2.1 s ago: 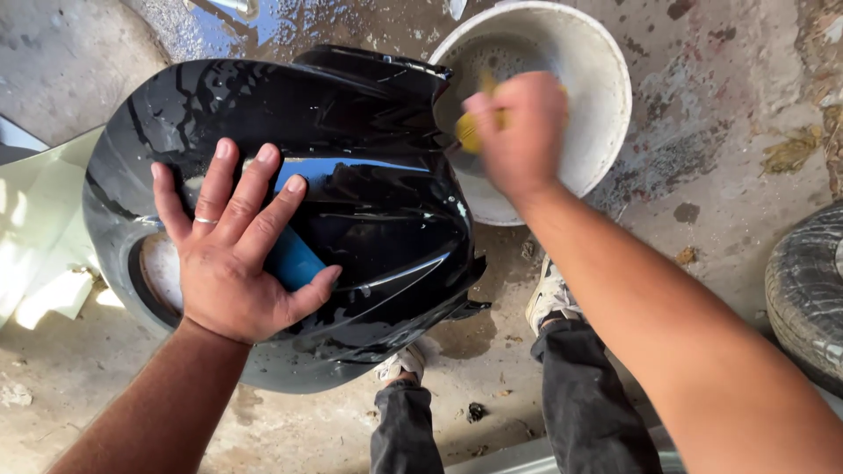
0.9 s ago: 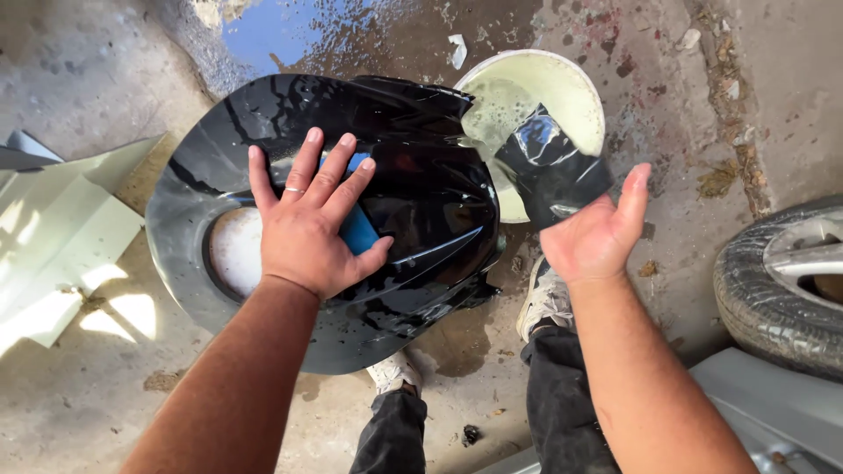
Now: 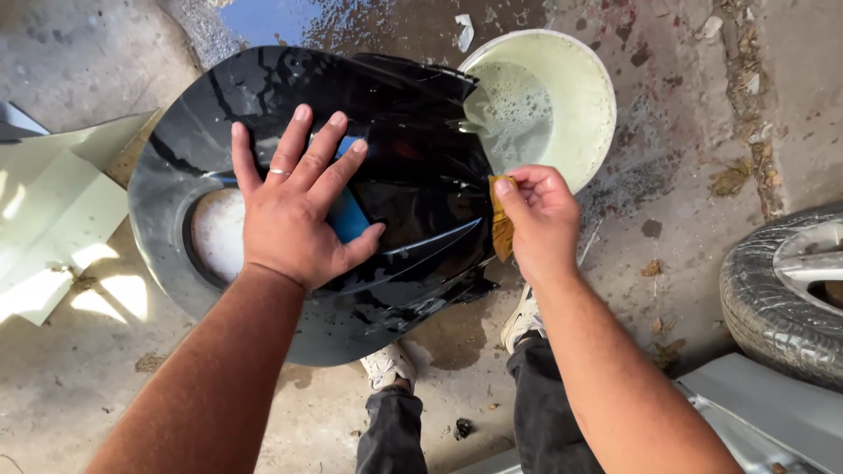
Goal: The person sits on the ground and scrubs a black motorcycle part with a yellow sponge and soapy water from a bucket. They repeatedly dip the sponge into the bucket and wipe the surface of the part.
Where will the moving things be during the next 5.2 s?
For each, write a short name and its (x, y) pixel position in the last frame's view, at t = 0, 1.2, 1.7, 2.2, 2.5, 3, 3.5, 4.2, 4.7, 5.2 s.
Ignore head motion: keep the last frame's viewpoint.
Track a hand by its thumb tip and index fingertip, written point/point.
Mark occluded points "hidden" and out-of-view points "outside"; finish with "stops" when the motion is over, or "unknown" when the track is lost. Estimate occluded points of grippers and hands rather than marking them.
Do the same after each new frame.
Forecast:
yellow and black sanding sheet: (502, 217) (499, 216) (502, 218) (497, 211) (495, 214) (492, 199) (493, 208) (497, 224) (490, 204) (491, 206)
right hand: (502, 189)/(514, 179) (490, 185)/(513, 184) (488, 190)/(502, 190) (490, 184)/(503, 194) (486, 179)/(501, 189) (483, 174)/(501, 185) (489, 173)/(502, 184) (489, 189)/(501, 199) (485, 174)/(497, 184) (484, 171)/(498, 183)

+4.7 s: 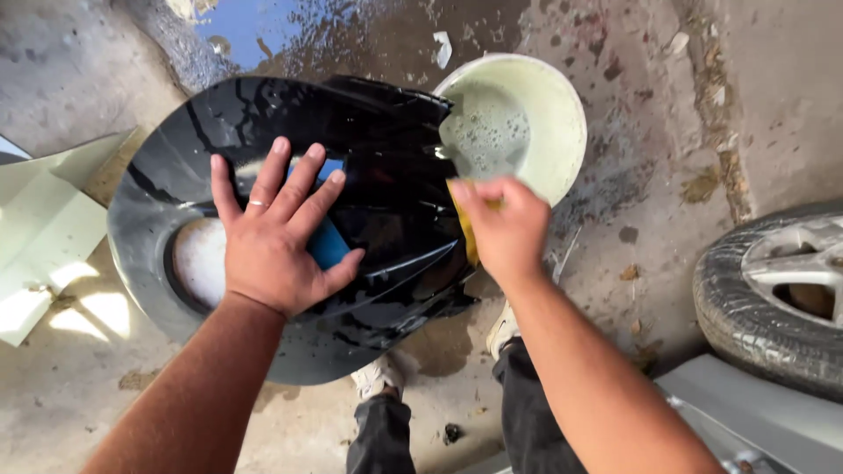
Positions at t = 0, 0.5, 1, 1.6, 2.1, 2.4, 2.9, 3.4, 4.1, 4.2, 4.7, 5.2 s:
yellow and black sanding sheet: (466, 226) (466, 229) (474, 228) (446, 183) (466, 202) (443, 227) (444, 160) (451, 173) (442, 197) (453, 185) (457, 254) (459, 227)
right hand: (460, 198)/(473, 207) (459, 195)/(473, 206) (459, 201)/(489, 214) (419, 185)/(450, 127) (401, 164)/(425, 104) (390, 142)/(404, 86) (451, 89)/(472, 87) (461, 85)/(477, 94) (437, 89)/(471, 86) (442, 85)/(477, 95) (465, 160)/(490, 135) (462, 159)/(493, 118)

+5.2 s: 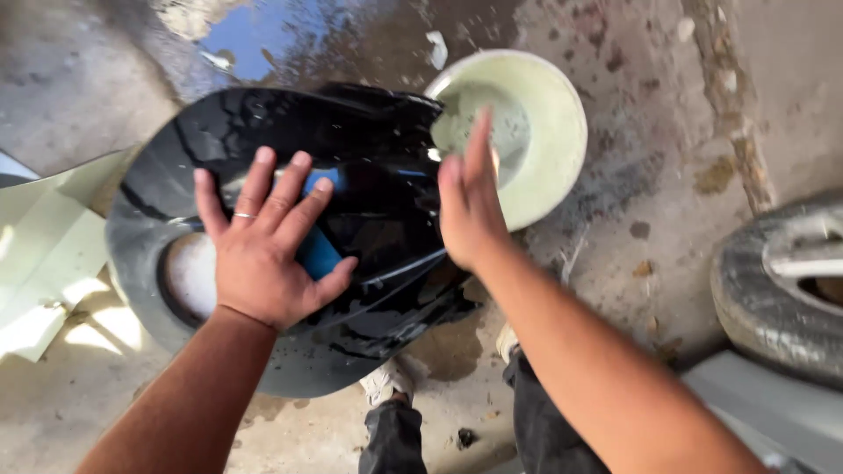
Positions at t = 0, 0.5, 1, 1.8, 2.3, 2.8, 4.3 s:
yellow and black sanding sheet: (451, 231) (453, 205) (455, 181) (463, 181) (457, 140) (476, 162) (472, 238)
right hand: (448, 161)/(480, 116) (437, 179)/(473, 123) (471, 100)/(493, 75) (483, 192)/(475, 185) (484, 140)/(475, 127) (478, 156)/(484, 158) (462, 251)/(465, 216)

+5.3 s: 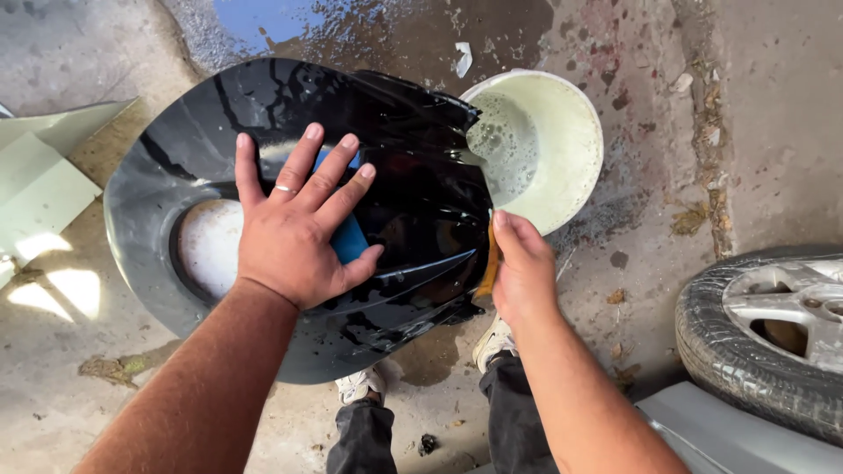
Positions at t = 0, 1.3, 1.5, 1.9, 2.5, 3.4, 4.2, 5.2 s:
yellow and black sanding sheet: (490, 261) (490, 244) (477, 217) (484, 234) (490, 257) stops
right hand: (502, 220)/(493, 218) (492, 219)/(516, 207) (483, 204)/(513, 190) (484, 211)/(502, 206) (490, 221)/(499, 229) (489, 213)/(499, 219) (491, 220)/(497, 217) (488, 212)/(497, 217)

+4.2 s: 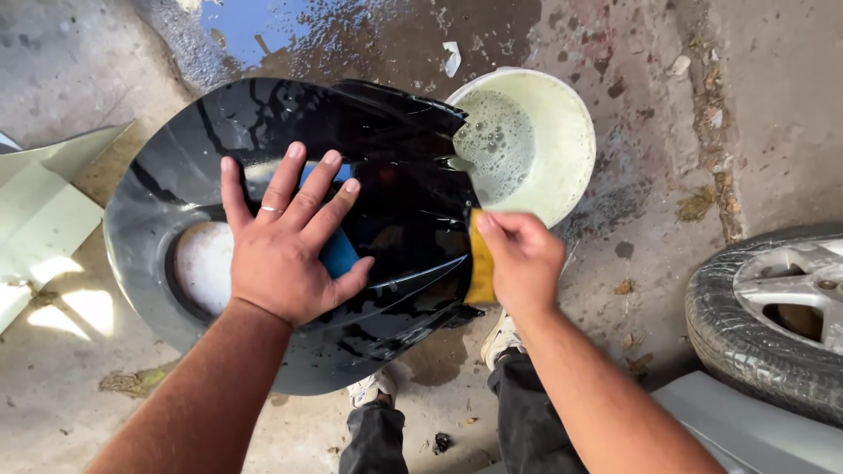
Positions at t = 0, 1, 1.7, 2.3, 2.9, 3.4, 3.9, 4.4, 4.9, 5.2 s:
right hand: (482, 224)/(487, 220) (478, 216)/(486, 221) (477, 213)/(487, 220) (479, 217)/(486, 225) (480, 218)/(486, 226) (476, 213)/(489, 232) (477, 205)/(484, 212) (478, 216)/(486, 224) stops

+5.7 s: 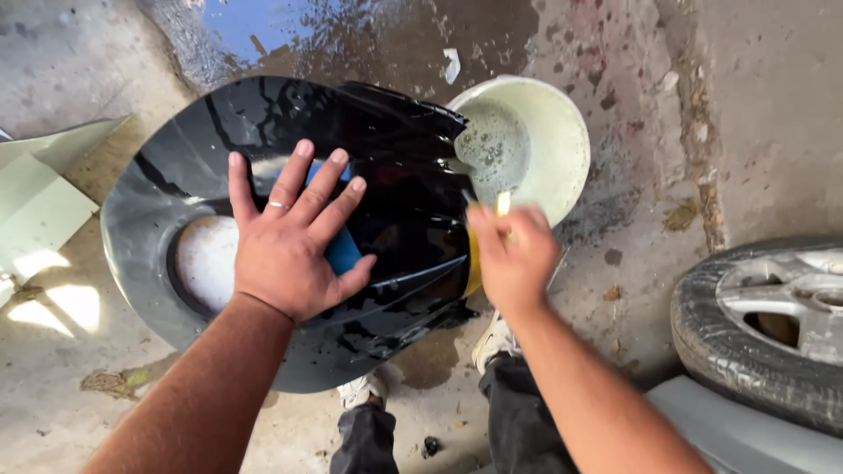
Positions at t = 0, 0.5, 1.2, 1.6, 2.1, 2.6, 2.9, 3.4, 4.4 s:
yellow and black sanding sheet: (474, 257) (468, 235) (475, 262) (475, 253) (475, 265) (470, 236) (468, 234) (472, 244) (477, 260)
right hand: (476, 217)/(486, 228) (472, 202)/(479, 207) (480, 219)/(487, 231) (478, 210)/(484, 216) (483, 221)/(490, 232) (475, 202)/(485, 218) (472, 198)/(481, 211) (477, 205)/(484, 218) (479, 222)/(488, 230)

